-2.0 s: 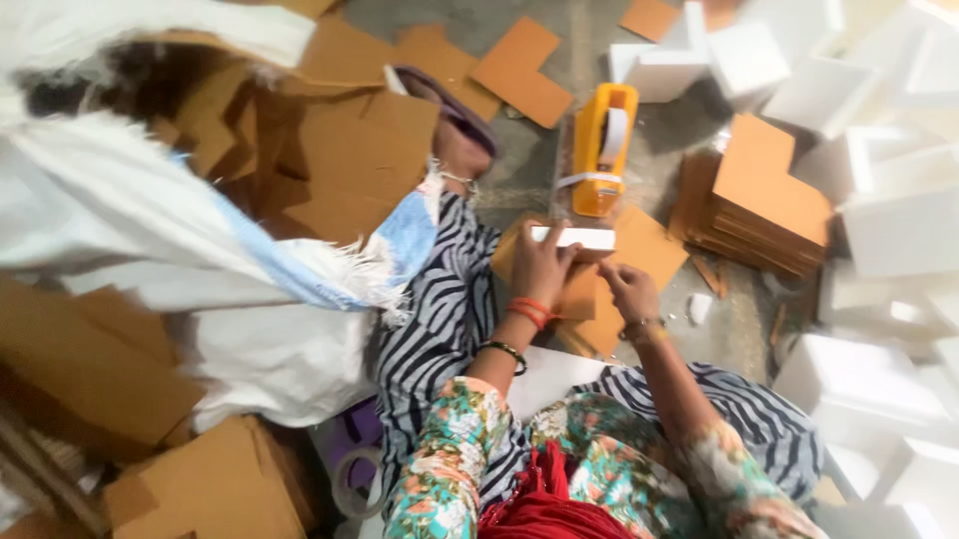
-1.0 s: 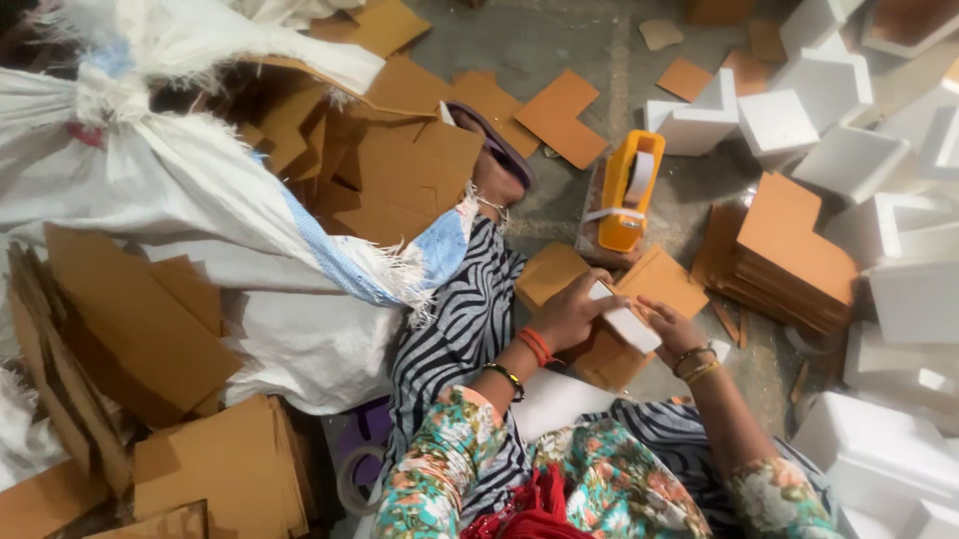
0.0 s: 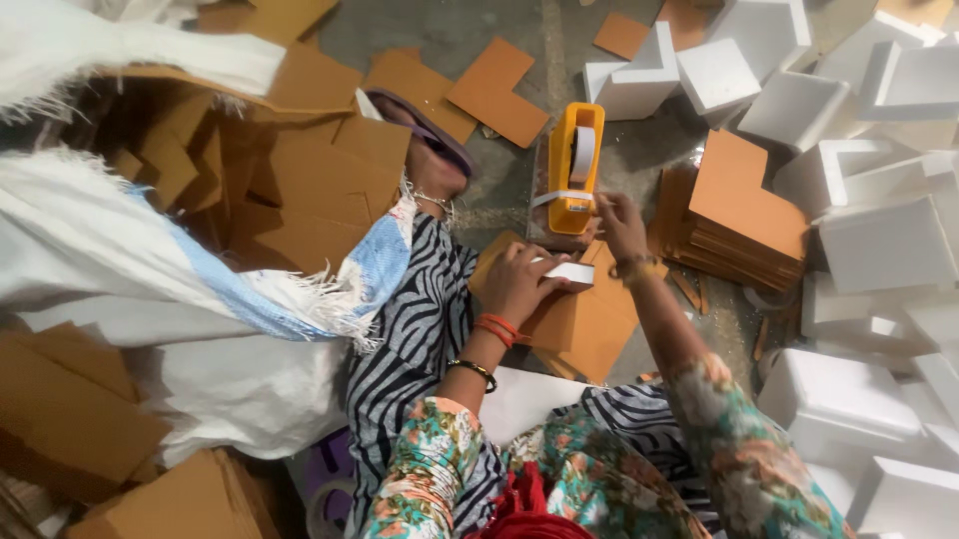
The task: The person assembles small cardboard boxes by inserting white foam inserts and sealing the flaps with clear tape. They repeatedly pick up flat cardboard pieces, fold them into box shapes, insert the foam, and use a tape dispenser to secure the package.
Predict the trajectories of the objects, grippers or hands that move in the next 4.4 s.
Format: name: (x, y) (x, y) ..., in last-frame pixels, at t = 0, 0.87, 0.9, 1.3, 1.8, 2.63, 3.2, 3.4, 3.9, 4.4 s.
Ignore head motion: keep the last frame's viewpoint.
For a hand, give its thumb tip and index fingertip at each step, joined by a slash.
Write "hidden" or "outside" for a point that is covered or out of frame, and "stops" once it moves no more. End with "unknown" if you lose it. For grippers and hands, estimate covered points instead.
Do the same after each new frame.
white foam corner covered with cardboard: (554, 296) (556, 293) (557, 292) (575, 323) (541, 276) (554, 292) (550, 299) (552, 302) (613, 302) (579, 317)
left hand: (565, 281)/(566, 257) (553, 277)/(570, 254) (552, 276)/(570, 253) (565, 304)/(590, 306) (510, 254)/(506, 240) (544, 274)/(557, 252) (541, 283)/(555, 256) (536, 290)/(556, 271) (555, 296)/(537, 255) (550, 287)/(546, 269)
right hand: (601, 203)/(598, 205) (585, 223)/(572, 231) (582, 222)/(573, 229) (594, 282)/(583, 277) (575, 278)/(582, 254) (568, 276)/(574, 284) (558, 229)/(554, 235) (569, 271)/(559, 266) (629, 294)/(622, 275) (582, 187)/(586, 189)

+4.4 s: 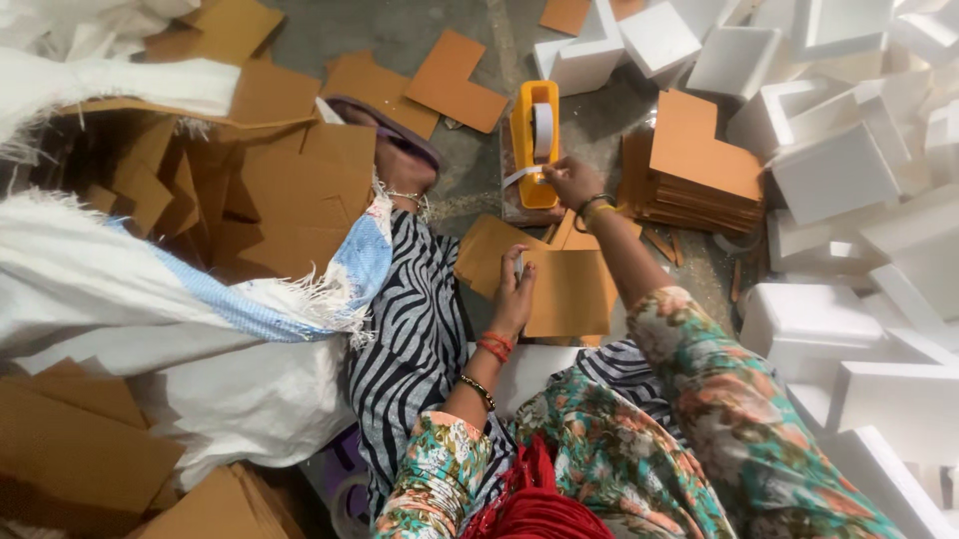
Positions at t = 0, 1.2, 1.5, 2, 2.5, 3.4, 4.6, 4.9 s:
white foam corner covered with cardboard: (563, 292) (574, 282) (596, 324) (692, 84) hidden hidden hidden hidden
white foam corner insert: (836, 177) (836, 177) (836, 177) (825, 169) (817, 164) (604, 283) (578, 290) (579, 286)
left hand: (531, 266)/(526, 250) (572, 282)/(554, 238) (590, 373)/(598, 301) (536, 299)/(534, 280) (541, 291)/(539, 283) (530, 292)/(512, 268) (550, 275)/(531, 247) (558, 282)/(553, 240)
right hand: (551, 166)/(556, 167) (579, 193)/(565, 204) (597, 297)/(600, 252) (699, 200)/(686, 200) (837, 171)/(867, 146) (562, 291)/(569, 243) (608, 282)/(602, 241) (639, 191)/(665, 156)

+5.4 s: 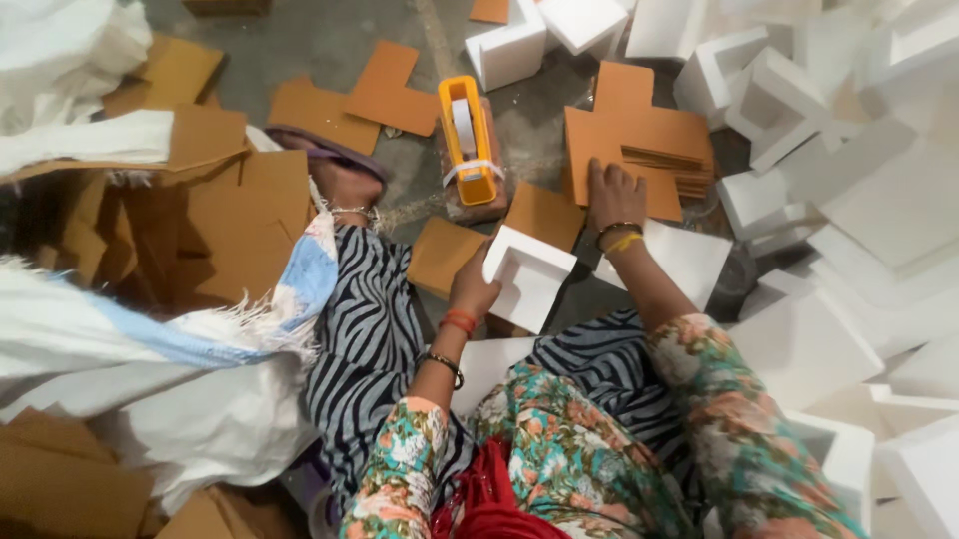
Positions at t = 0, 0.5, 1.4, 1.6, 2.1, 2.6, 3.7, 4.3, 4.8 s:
white foam corner insert: (526, 277) (487, 269) (494, 291) (482, 298) (469, 276) (454, 259) (455, 255) (459, 251) (460, 241)
L-shaped brown cardboard piece: (607, 168) (488, 324) (492, 323) (479, 330) (464, 312) (445, 299) (441, 298) (445, 295) (464, 285)
left hand: (497, 280)/(493, 238) (462, 291)/(466, 265) (467, 304)/(461, 260) (451, 317)/(440, 273) (467, 292)/(426, 254) (456, 257)/(450, 239) (461, 255)/(452, 237) (463, 251)/(457, 232) (465, 245)/(456, 226)
right hand: (593, 199)/(594, 160) (520, 353)/(486, 331) (541, 296)/(546, 290) (606, 211)/(576, 221) (493, 251)/(506, 262) (469, 171)/(481, 183) (497, 162)/(509, 185) (496, 193)/(499, 205) (498, 253)/(508, 263)

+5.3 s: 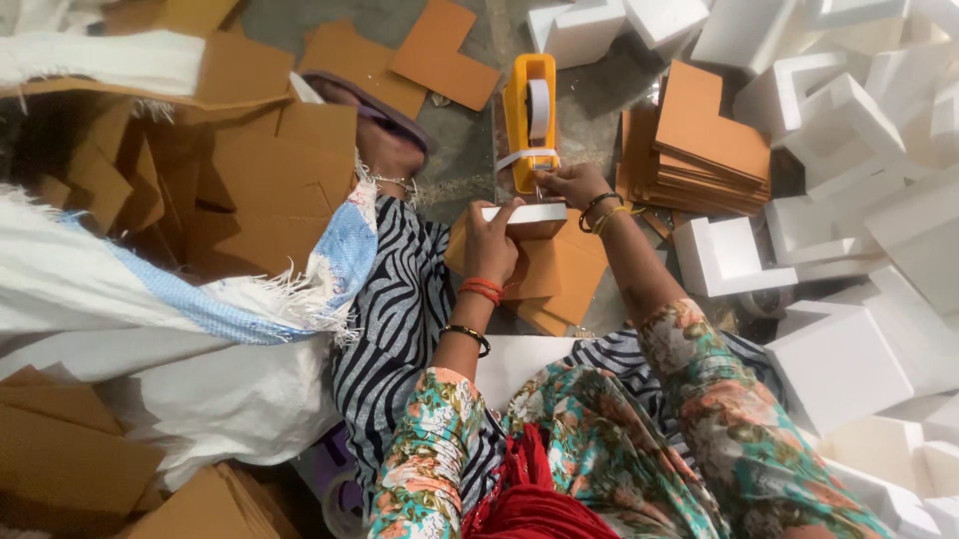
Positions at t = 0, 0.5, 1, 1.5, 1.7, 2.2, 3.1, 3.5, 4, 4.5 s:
left hand: (501, 236)/(519, 202) (503, 231)/(521, 201) (494, 253)/(496, 234) (522, 235)/(527, 204) (524, 234)/(529, 205) (514, 228)/(527, 201) (497, 253)/(496, 232) (516, 247)/(512, 214) (521, 241)/(532, 216) (520, 242)/(530, 213)
right hand: (542, 175)/(543, 185) (540, 201)/(553, 207) (574, 236)/(567, 225) (545, 219)/(545, 201) (546, 141)/(547, 148) (538, 237)/(559, 235) (561, 244)/(558, 234) (554, 244)/(554, 221) (547, 180)/(559, 189) (549, 155)/(556, 136)

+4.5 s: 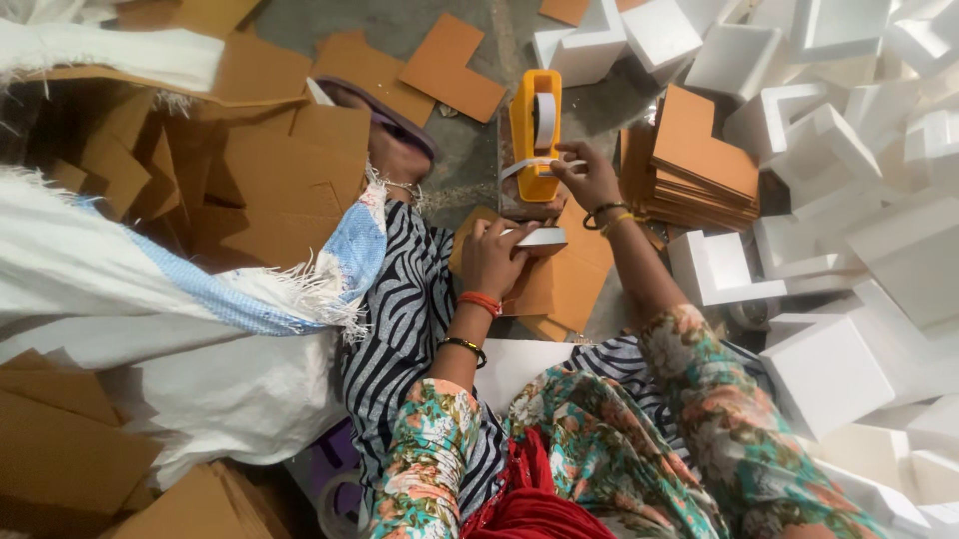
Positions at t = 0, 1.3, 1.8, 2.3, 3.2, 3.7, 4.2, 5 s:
white foam corner insert: (538, 241) (535, 219) (551, 278) (546, 282) (556, 270) stops
L-shaped brown cardboard piece: (532, 281) (549, 257) (587, 335) (590, 341) (574, 328) (582, 320) (602, 321) (594, 313)
left hand: (527, 251)/(538, 223) (531, 221)/(535, 193) (537, 286)/(554, 260) (546, 289)/(543, 252) (548, 276)/(565, 252) (537, 277)/(564, 251) (540, 282)/(554, 257) (542, 280)/(551, 255)
right hand: (556, 168)/(563, 150) (533, 262)/(532, 254) (589, 216)/(583, 216) (562, 237)/(563, 235) (565, 285)/(574, 275) (583, 292)/(570, 286) (555, 282)/(568, 255) (585, 172)/(591, 151)

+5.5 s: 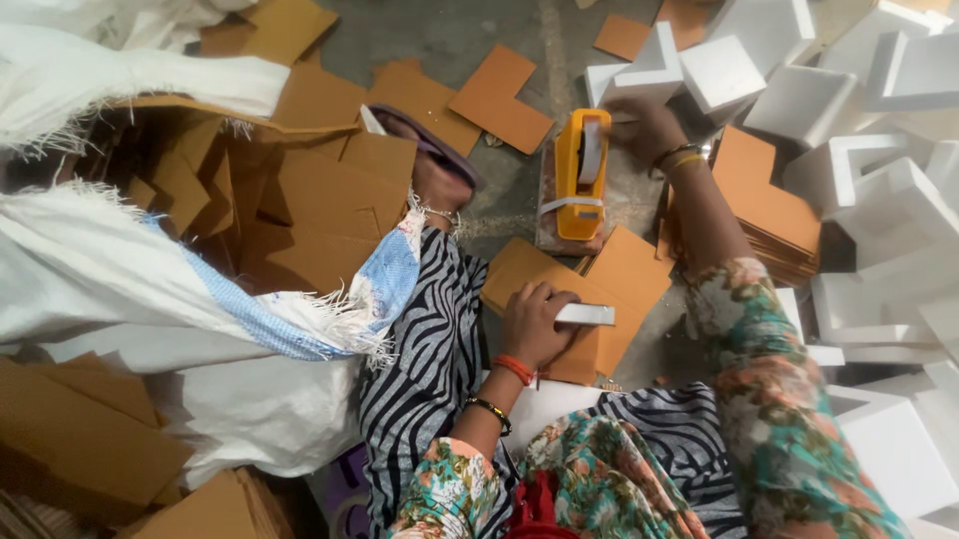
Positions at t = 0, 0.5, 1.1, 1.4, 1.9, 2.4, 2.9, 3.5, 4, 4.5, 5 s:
white foam corner insert: (581, 317) (582, 322) (581, 318) (585, 340) (606, 334) stops
L-shaped brown cardboard piece: (574, 353) (571, 361) (571, 358) (574, 377) (606, 346) stops
tape roll with black core: (590, 150) (590, 152) (597, 166) (655, 195) (597, 351) (595, 361) (599, 368) (586, 365) (582, 367) (590, 375) (581, 369)
left hand: (583, 321)/(575, 304) (584, 326)/(573, 307) (588, 322)/(576, 304) (595, 338)/(574, 283) (586, 361)/(570, 321) (591, 372)/(575, 339) (593, 372)/(580, 349) (577, 367)/(560, 349) (575, 370)/(556, 352) (583, 374)/(568, 356) (580, 365)/(565, 353)
right hand: (598, 144)/(608, 102) (585, 184)/(594, 122) (613, 182)/(620, 145) (649, 242)/(691, 197) (615, 368)/(646, 311) (597, 376)/(611, 339) (599, 381)/(622, 352) (604, 371)/(618, 343) (597, 377)/(609, 350) (596, 377)/(621, 363) (580, 367)/(598, 362)

